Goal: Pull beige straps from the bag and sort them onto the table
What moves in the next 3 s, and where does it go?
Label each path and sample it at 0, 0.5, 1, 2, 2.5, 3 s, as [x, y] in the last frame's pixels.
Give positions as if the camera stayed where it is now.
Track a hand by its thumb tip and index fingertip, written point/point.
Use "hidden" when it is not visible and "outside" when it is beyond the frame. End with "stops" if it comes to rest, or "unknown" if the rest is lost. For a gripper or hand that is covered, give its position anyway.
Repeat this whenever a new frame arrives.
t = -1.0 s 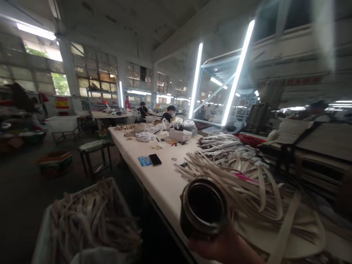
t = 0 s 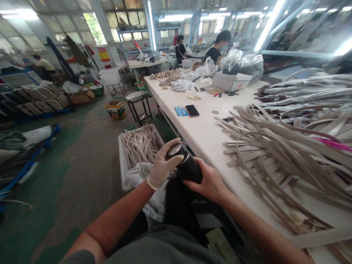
black thermos bottle: [188, 166] [197, 156] [205, 151] [211, 133] [244, 93] [244, 83]
round silver-topped thermos lid: [175, 151] [187, 134] [198, 125] [202, 111] [246, 69] [252, 70]
left hand: [183, 153]/[178, 139] [187, 141]/[188, 117] [194, 125]/[212, 108] [209, 109]/[206, 108] [204, 132]/[203, 123] [200, 134]/[203, 128]
right hand: [187, 179]/[189, 159] [192, 179]/[190, 152] [211, 176]/[190, 152] [205, 143]/[209, 129] [237, 99]/[240, 91] [234, 88]/[243, 83]

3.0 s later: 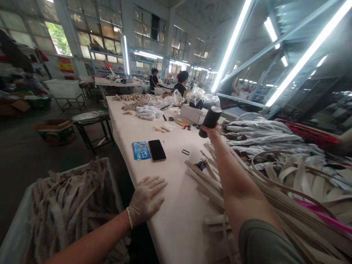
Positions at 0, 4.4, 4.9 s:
black thermos bottle: [210, 122] [203, 130] [203, 130]

